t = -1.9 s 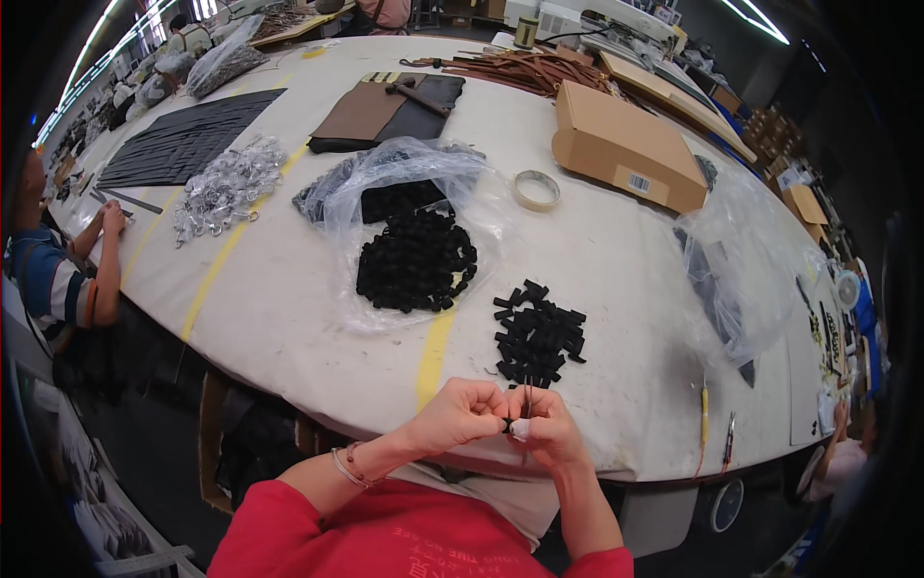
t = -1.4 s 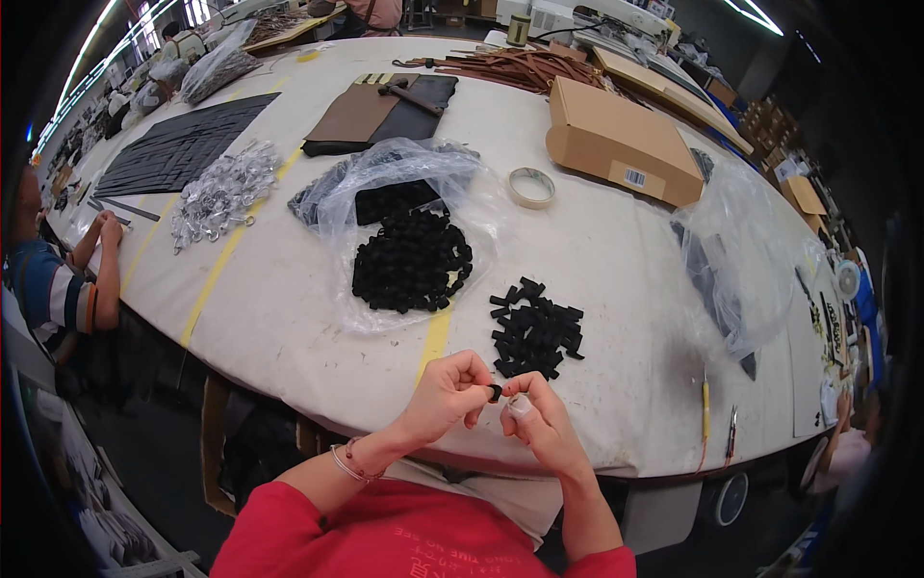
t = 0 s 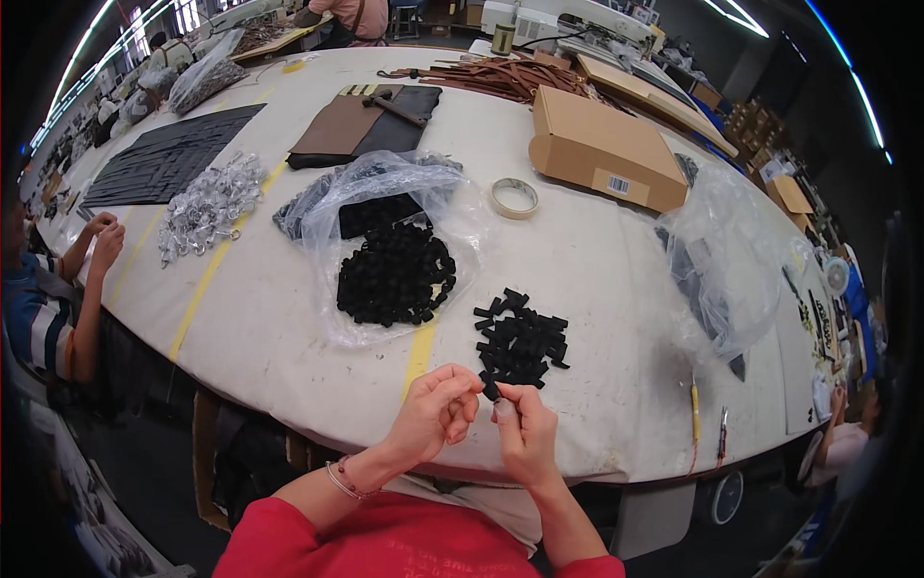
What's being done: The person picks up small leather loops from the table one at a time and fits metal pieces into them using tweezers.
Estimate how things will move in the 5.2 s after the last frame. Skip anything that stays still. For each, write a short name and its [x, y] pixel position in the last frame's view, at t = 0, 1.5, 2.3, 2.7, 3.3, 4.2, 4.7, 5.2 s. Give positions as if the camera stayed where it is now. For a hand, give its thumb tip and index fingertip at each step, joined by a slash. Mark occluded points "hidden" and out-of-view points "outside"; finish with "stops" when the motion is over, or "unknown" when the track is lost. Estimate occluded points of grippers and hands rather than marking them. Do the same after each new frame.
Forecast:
metal tweezers: [501, 397] [573, 316] [510, 407] [525, 418] [522, 404] [530, 410] [524, 421] [497, 421]
small black leather loop: [491, 390] [422, 350] [422, 350] hidden hidden hidden hidden hidden
left hand: [468, 387]/[471, 391] [418, 324]/[409, 330] [486, 406]/[487, 402] [427, 368]/[420, 353] [495, 405]/[493, 404] [493, 424]/[492, 421] [492, 422]/[491, 416] [478, 408]/[488, 401]
right hand: [501, 401]/[498, 389] [575, 323]/[576, 316] [505, 420]/[500, 416] [517, 426]/[510, 422] [510, 409]/[508, 406] [509, 421]/[510, 406] [501, 424]/[509, 422] [505, 427]/[494, 420]

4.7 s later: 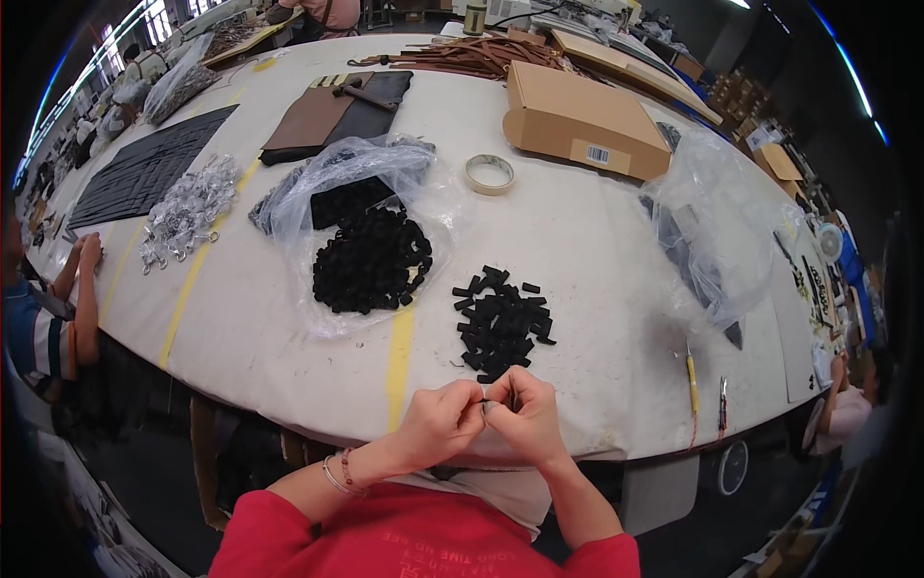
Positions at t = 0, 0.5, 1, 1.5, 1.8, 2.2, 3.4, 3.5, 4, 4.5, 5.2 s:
metal tweezers: [513, 400] [484, 402] [478, 416] [482, 417] [479, 393] [497, 377] [536, 362] [525, 375] [520, 371] [513, 384] [496, 397]
small black leather loop: [484, 405] [471, 392] [468, 408] [474, 410] [469, 387] [485, 373] hidden hidden hidden hidden hidden
small black leather loop: hidden hidden hidden hidden hidden hidden [478, 364] [505, 387] [488, 376] [490, 377] [485, 386]
left hand: [479, 403]/[478, 397] [464, 390]/[473, 382] [463, 401]/[477, 400] [466, 404]/[481, 401] [463, 385]/[475, 382] [455, 370]/[472, 384] [465, 367]/[471, 359] [487, 381]/[494, 367] [474, 371]/[486, 388] [480, 388]/[477, 383] [477, 372]/[480, 379]
right hand: [489, 405]/[497, 402] [493, 408]/[482, 401] [489, 423]/[480, 418] [497, 424]/[486, 416] [490, 401]/[486, 394] [500, 384]/[498, 368] [542, 371]/[539, 372] [522, 384]/[520, 388] [497, 382]/[495, 371] [498, 381]/[498, 377] [498, 386]/[499, 381]

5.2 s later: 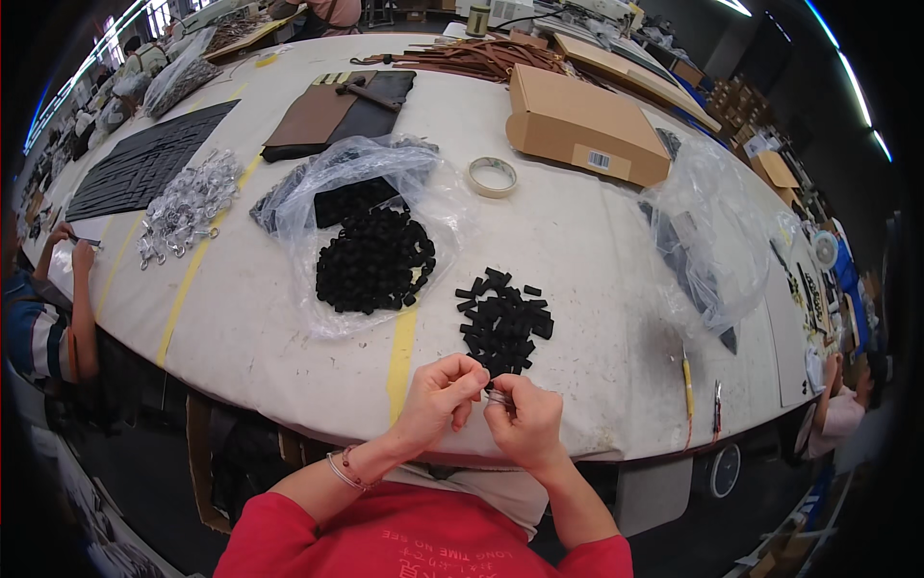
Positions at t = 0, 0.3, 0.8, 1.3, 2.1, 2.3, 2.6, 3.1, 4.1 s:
metal tweezers: [498, 399] [506, 391] [492, 395] [493, 397] [498, 404] [502, 398] [484, 391] [471, 411] [480, 397]
small black leather loop: [488, 387] [489, 382] [484, 387] [484, 385] [477, 425] [476, 407] [462, 387] [460, 399] [467, 391]
left hand: [480, 374]/[483, 381] [481, 373]/[481, 382] [477, 383]/[474, 389] [479, 385]/[475, 392] [470, 424]/[467, 421] [469, 407]/[469, 405] [458, 385]/[460, 378] [453, 396]/[465, 391] [451, 383]/[465, 398]
right hand: [499, 388]/[501, 383] [496, 387]/[499, 381] [487, 392]/[490, 384] [488, 392]/[492, 386] [487, 426]/[486, 415] [480, 415]/[486, 407] [489, 396]/[486, 389] [480, 413]/[473, 410] [482, 404]/[483, 389]

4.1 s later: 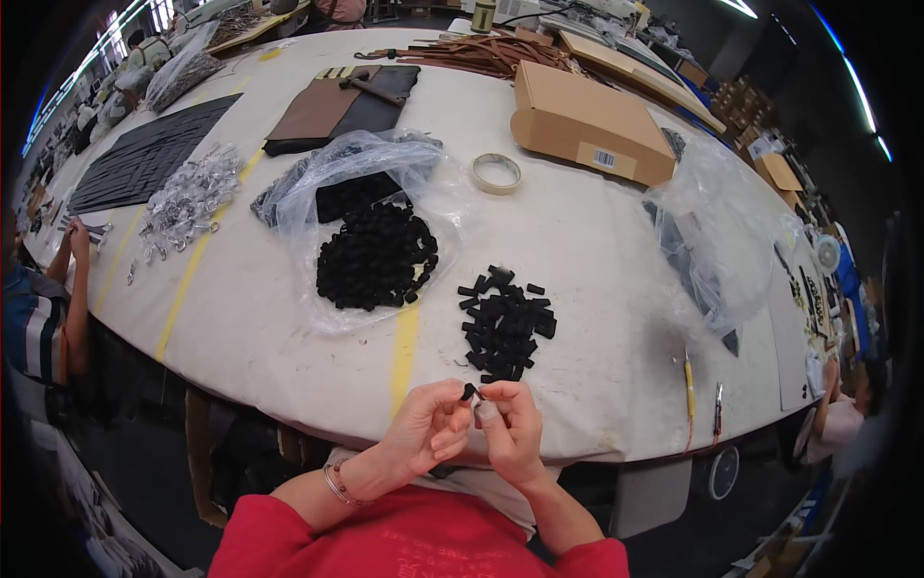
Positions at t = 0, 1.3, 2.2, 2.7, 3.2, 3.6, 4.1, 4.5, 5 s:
metal tweezers: [481, 397] [505, 380] [517, 389] [508, 394] [483, 394] [478, 410] [482, 384] [486, 387] [565, 337]
small black leather loop: hidden [491, 391] [488, 399] [483, 400] [468, 384] [469, 402] [471, 391] [473, 383] hidden
left hand: [452, 382]/[466, 399] [484, 386]/[489, 386] [483, 404]/[481, 401] [477, 401]/[474, 397] [463, 383]/[472, 377] [463, 399]/[474, 395] [462, 400]/[476, 399] [459, 377]/[473, 399] [384, 306]/[397, 318]
right hand: [483, 404]/[484, 389] [500, 390]/[495, 388] [497, 395]/[496, 386] [483, 406]/[491, 401] [488, 399]/[480, 400] [487, 412]/[483, 417] [481, 385]/[478, 389] [490, 391]/[492, 379] [561, 345]/[567, 334]

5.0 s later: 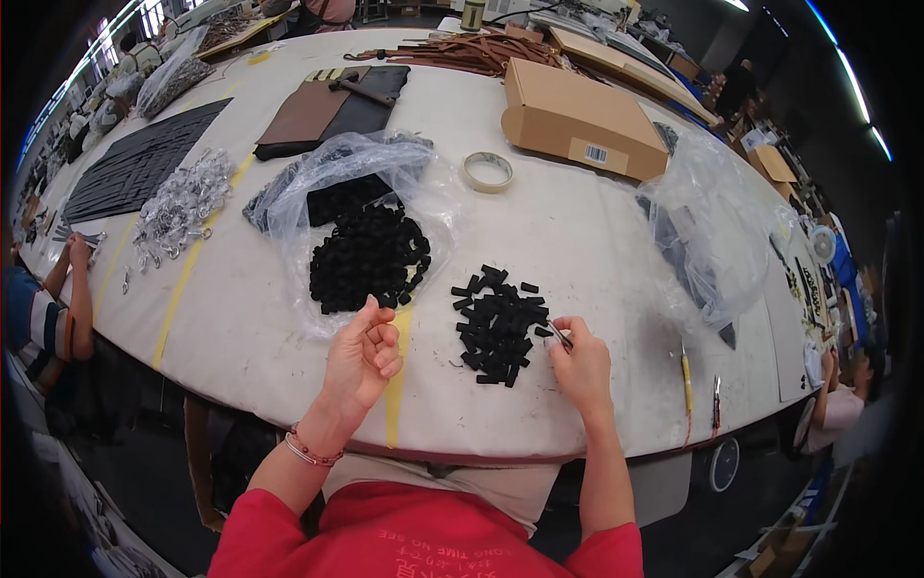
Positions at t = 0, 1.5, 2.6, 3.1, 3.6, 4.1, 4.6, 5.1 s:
metal tweezers: [559, 334] [501, 389] [498, 386] [502, 394] [497, 396] [493, 384] [472, 391] [468, 399]
small black leather loop: hidden [483, 380] [478, 402] [476, 409] [473, 416] [465, 399] [458, 381] [456, 390]
left hand: [376, 308]/[389, 320] [474, 386]/[468, 386] [469, 410]/[471, 404] [466, 414]/[465, 411] [463, 414]/[463, 411] [463, 392]/[472, 384] [451, 383]/[464, 377] [447, 388]/[461, 382]
right hand: [555, 342]/[561, 330] [487, 386]/[492, 378] [487, 403]/[482, 389] [486, 413]/[481, 400] [479, 416]/[485, 407] [482, 386]/[490, 378] [485, 398]/[479, 396] [479, 406]/[471, 405]

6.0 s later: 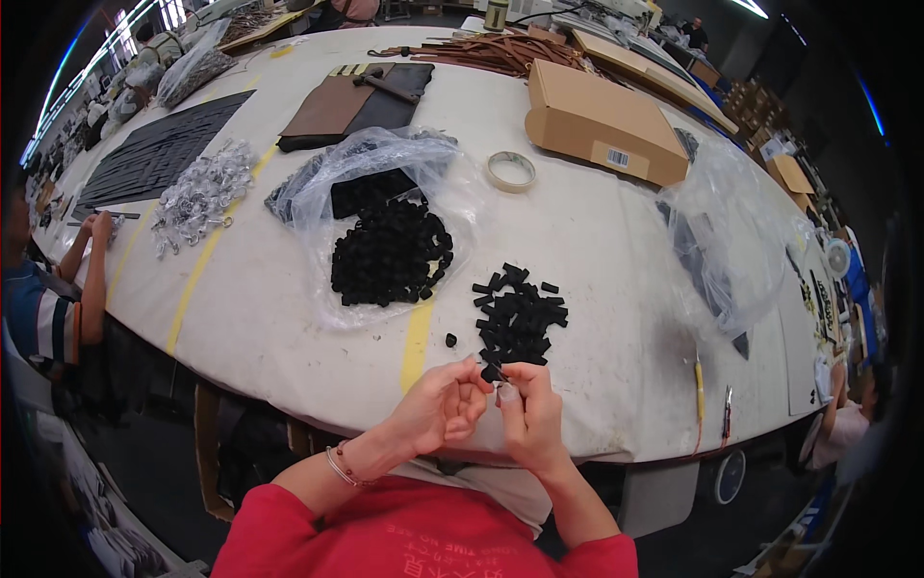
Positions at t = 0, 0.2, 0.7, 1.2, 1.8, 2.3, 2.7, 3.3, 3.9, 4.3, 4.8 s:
metal tweezers: [501, 384] [493, 388] [579, 312] [576, 314] [567, 324] [570, 327] [526, 370] [516, 377] [512, 377] [511, 383] [487, 410]
small black leather loop: hidden hidden hidden hidden hidden hidden [513, 384] [492, 370] [491, 370] [490, 374] [463, 402]
left hand: [453, 350]/[469, 370] [466, 372]/[478, 392] [395, 287]/[394, 296] [416, 274]/[398, 245] [488, 326]/[494, 310] [493, 366]/[496, 351] [502, 371]/[511, 367] [482, 367]/[485, 366] [481, 372]/[482, 373] [480, 378]/[480, 379] [449, 411]/[441, 408]
right hand: [506, 381]/[506, 373] [496, 392]/[500, 381] [572, 316]/[576, 309] [569, 319]/[571, 308] [563, 327]/[565, 324] [567, 335]/[571, 326] [519, 379]/[515, 384] [500, 373]/[501, 371] [498, 382]/[496, 374] [497, 384]/[496, 379] [470, 408]/[472, 407]

